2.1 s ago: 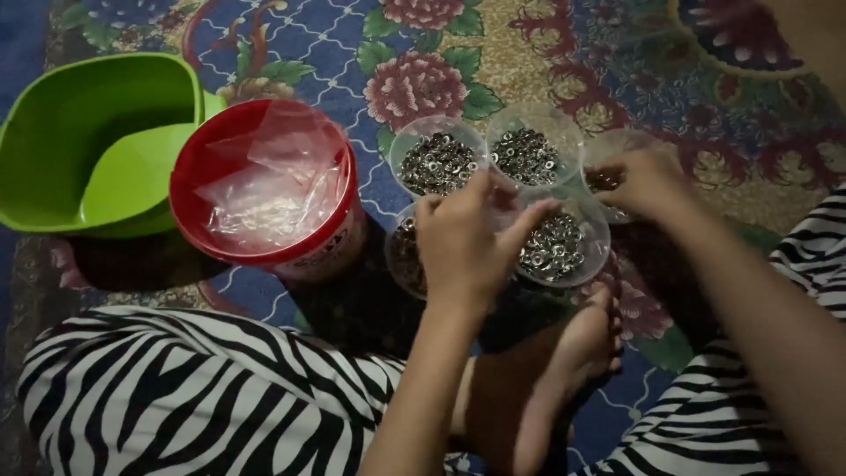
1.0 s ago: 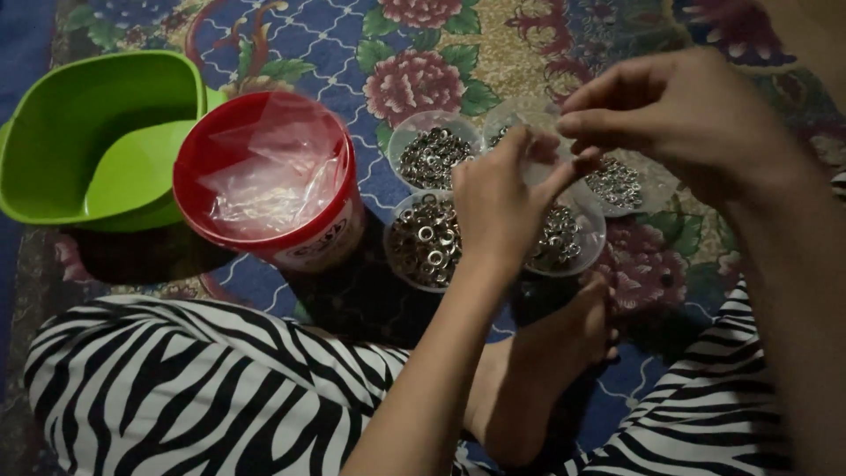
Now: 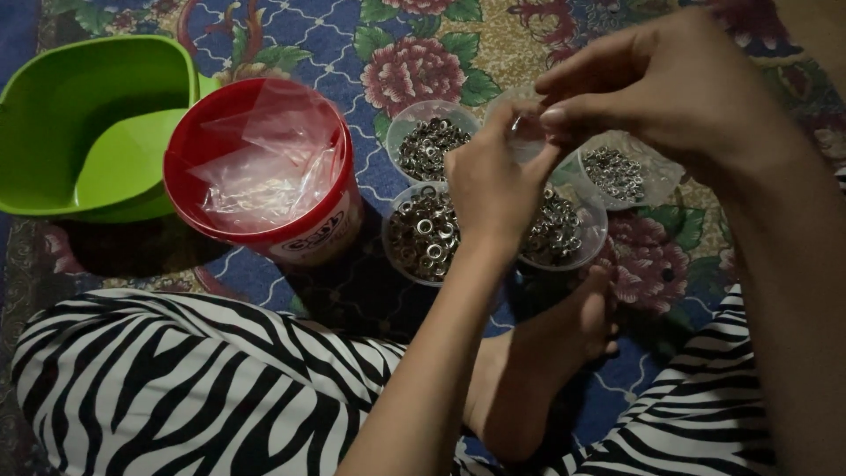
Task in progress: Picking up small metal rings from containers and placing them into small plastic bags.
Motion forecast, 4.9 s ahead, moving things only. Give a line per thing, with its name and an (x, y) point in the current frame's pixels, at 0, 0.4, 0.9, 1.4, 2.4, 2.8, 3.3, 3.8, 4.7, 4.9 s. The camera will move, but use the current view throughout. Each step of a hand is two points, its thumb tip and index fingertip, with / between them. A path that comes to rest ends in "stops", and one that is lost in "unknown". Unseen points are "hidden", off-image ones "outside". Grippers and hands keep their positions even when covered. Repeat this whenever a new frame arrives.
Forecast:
small clear plastic bag: (526, 135) (528, 133) (486, 176) (482, 170) (506, 134) (482, 178) (467, 205) (450, 183) (436, 211) (428, 204)
left hand: (569, 136)/(540, 117) (564, 138)/(544, 119) (541, 163)/(506, 157) (534, 162)/(503, 159) (550, 129)/(520, 111) (542, 159)/(508, 161) (519, 188)/(493, 181) (480, 182)/(464, 168) (482, 193)/(455, 192) (466, 186)/(445, 185)
right hand: (537, 123)/(533, 96) (550, 104)/(557, 81) (590, 127)/(584, 116) (529, 136)/(527, 130) (507, 120)/(500, 109) (531, 151)/(528, 141) (527, 151)/(528, 153) (455, 171)/(445, 162) (452, 162)/(452, 156) (444, 130)/(440, 128)

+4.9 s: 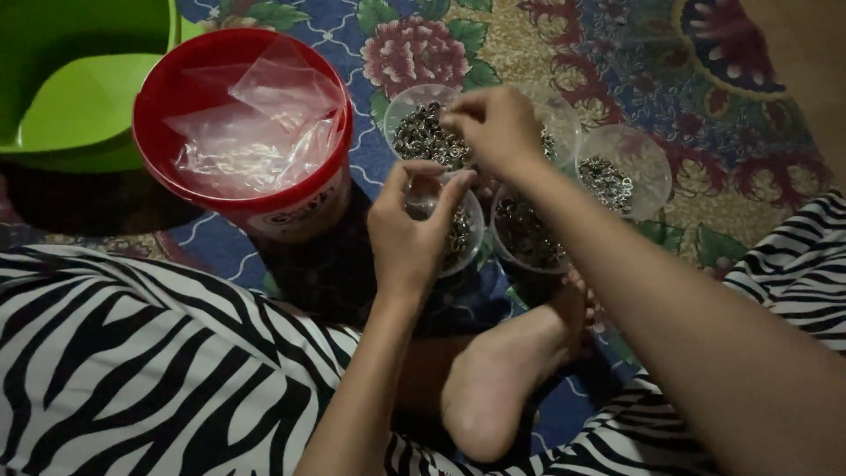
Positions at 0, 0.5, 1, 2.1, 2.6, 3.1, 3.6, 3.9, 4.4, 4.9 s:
small clear plastic bag: (426, 193) (422, 185) (415, 189) (411, 189) (416, 183) (375, 218) (380, 224) (378, 223) (394, 211) (376, 225)
left hand: (468, 179)/(445, 176) (468, 168)/(436, 170) (462, 175)/(429, 169) (456, 171)/(425, 169) (455, 185)/(427, 171) (422, 196)/(394, 193) (431, 204)/(401, 198) (426, 202)/(400, 194) (433, 205)/(409, 192) (428, 207)/(392, 204)
right hand: (445, 118)/(441, 116) (457, 105)/(446, 98) (440, 130)/(435, 126) (443, 127)/(439, 120) (424, 174)/(410, 166) (452, 230)/(447, 203) (448, 207)/(448, 189) (446, 217)/(433, 197) (426, 192)/(426, 177) (438, 224)/(440, 201)

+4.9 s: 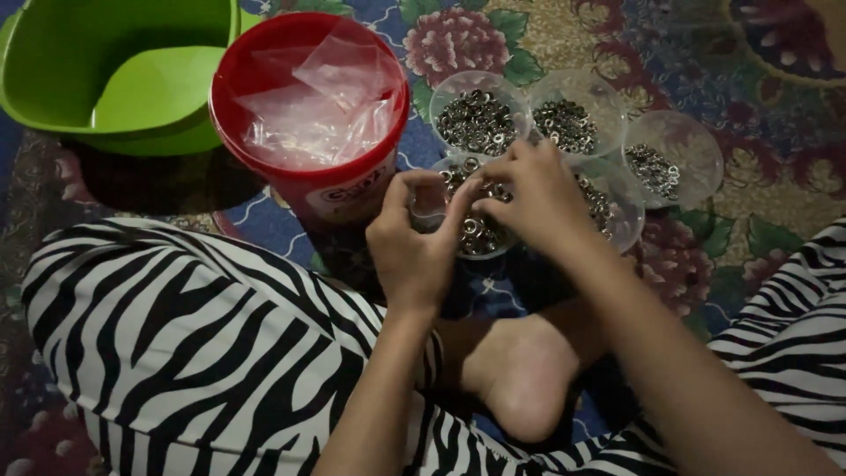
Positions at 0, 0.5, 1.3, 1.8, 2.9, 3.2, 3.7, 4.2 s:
small clear plastic bag: (428, 204) (438, 201) (434, 196) (441, 200) (450, 201) (461, 191) (470, 193) (482, 195)
left hand: (480, 187)/(445, 184) (478, 197)/(451, 180) (487, 189)/(441, 167) (491, 192)/(458, 179) (498, 195)/(467, 176) (491, 188)/(479, 165) (515, 184)/(491, 165) (532, 191)/(506, 170)
right hand: (481, 210)/(484, 186) (466, 187)/(468, 177) (496, 197)/(504, 174) (498, 183)/(503, 175) (505, 197)/(515, 180) (481, 176)/(490, 164) (604, 206)/(599, 176) (590, 209)/(586, 189)

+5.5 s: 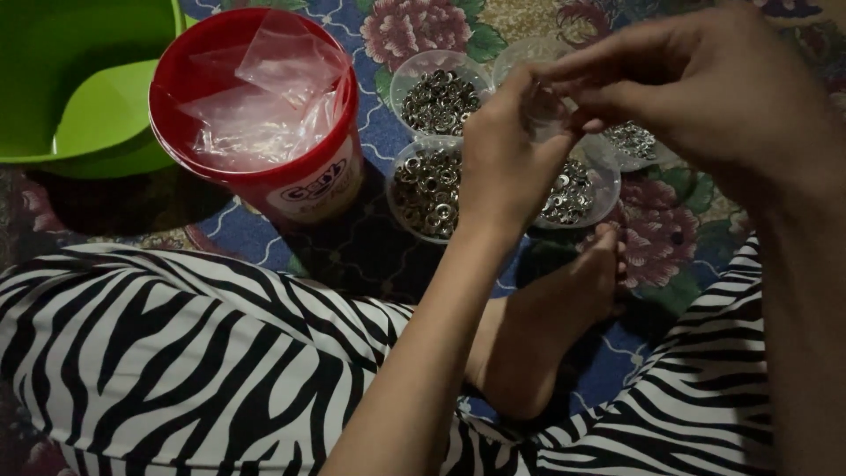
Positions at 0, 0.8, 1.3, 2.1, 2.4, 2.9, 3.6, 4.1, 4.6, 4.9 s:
green plastic basin: (82, 82) (82, 82) (82, 82) (82, 82) (82, 82) (82, 82) (131, 40) outside outside outside
small clear plastic bag: (547, 111) (559, 111) (553, 100) (537, 137) (631, 123) (460, 98) (519, 85) (563, 52) (685, 32) (735, 4)
left hand: (585, 124)/(565, 88) (584, 169)/(565, 100) (524, 100)/(540, 65) (541, 96)/(546, 111) (515, 103)/(516, 93) (247, 128)/(241, 103) (193, 99)/(202, 91) (520, 269)/(549, 236) (486, 35)/(505, 23) (501, 44)/(536, 43)
right hand: (572, 92)/(545, 76) (620, 73)/(619, 78) (602, 58)/(616, 18) (551, 103)/(560, 107) (660, 80)/(658, 87) (505, 67)/(496, 80) (559, 78)/(550, 81) (609, 57)/(597, 57) (710, 57)/(698, 52) (759, 37)/(742, 37)

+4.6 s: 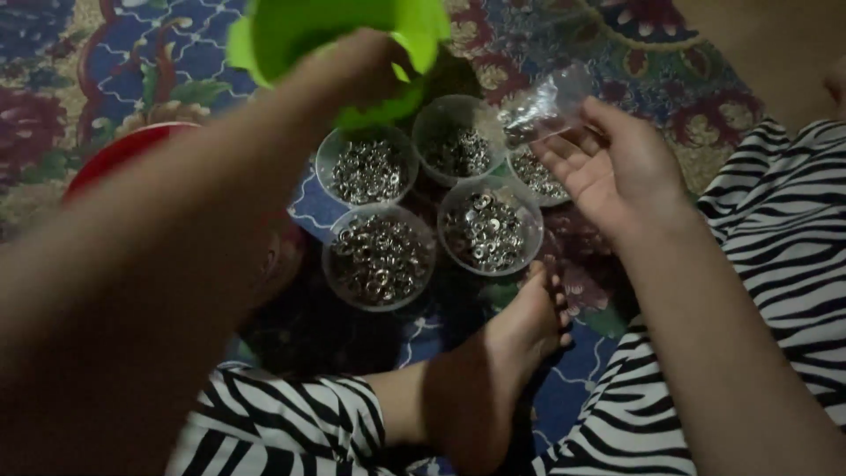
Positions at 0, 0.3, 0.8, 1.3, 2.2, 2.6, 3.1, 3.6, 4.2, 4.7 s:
green plastic basin: (341, 46) (369, 47) (351, 47) (338, 94) stops
small clear plastic bag: (545, 106) (583, 76) (458, 6) (383, 81) stops
small clear plastic bag: hidden hidden hidden hidden hidden hidden (198, 139) (374, 193) (420, 214) (398, 197)
left hand: (399, 94)/(415, 79) (415, 99)/(449, 93) (430, 156)/(420, 102) (404, 196)/(386, 191) (491, 298)/(470, 292) (504, 386)/(485, 365) (183, 141)/(204, 136) (327, 196)/(354, 176) (408, 234)/(322, 162) (392, 231)/(384, 197)
right hand: (585, 108)/(576, 103) (624, 85)/(614, 82) (502, 11)/(484, 26) (461, 141)/(455, 142) (419, 212)/(413, 204) (416, 217)/(406, 211) (390, 222)/(379, 220) (419, 193)/(408, 175) (435, 207)/(446, 199) (414, 199)/(414, 196)

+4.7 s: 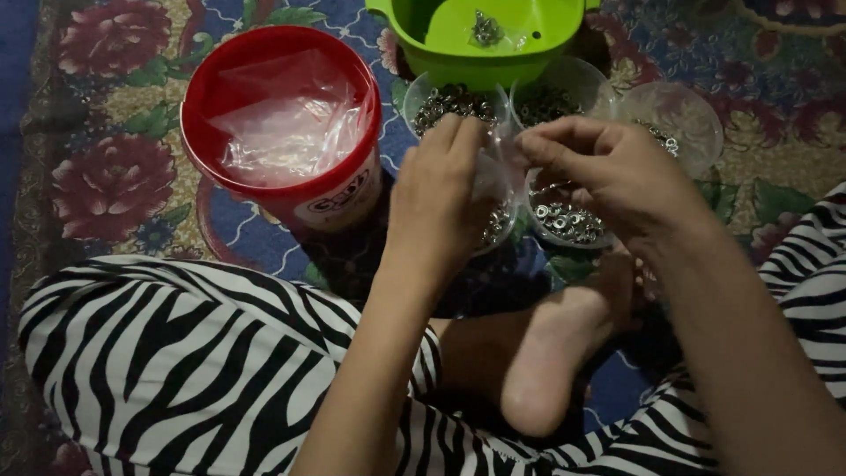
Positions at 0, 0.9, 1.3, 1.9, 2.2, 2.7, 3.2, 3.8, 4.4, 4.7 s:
small clear plastic bag: (500, 148) hidden hidden hidden hidden hidden hidden hidden (374, 65) (374, 65)
small clear plastic bag: hidden (219, 34) (305, 45) (490, 182) (485, 215) (490, 214) (504, 194) (490, 160) (522, 142) (537, 154)
left hand: (482, 185)/(484, 147) (207, 60)/(182, 78) (277, 69)/(284, 67) (477, 185)/(482, 180) (528, 177)/(528, 181) (511, 167)/(528, 185) (529, 193)/(515, 130) (490, 161)/(478, 156) (573, 141)/(542, 135) (592, 145)/(563, 133)
right hand: (519, 150)/(517, 150) (548, 110)/(531, 115) (519, 97)/(497, 108) (511, 165)/(513, 142) (504, 179)/(488, 172) (514, 165)/(501, 157) (505, 180)/(507, 171) (489, 167)/(475, 169) (643, 138)/(643, 122) (630, 154)/(628, 143)

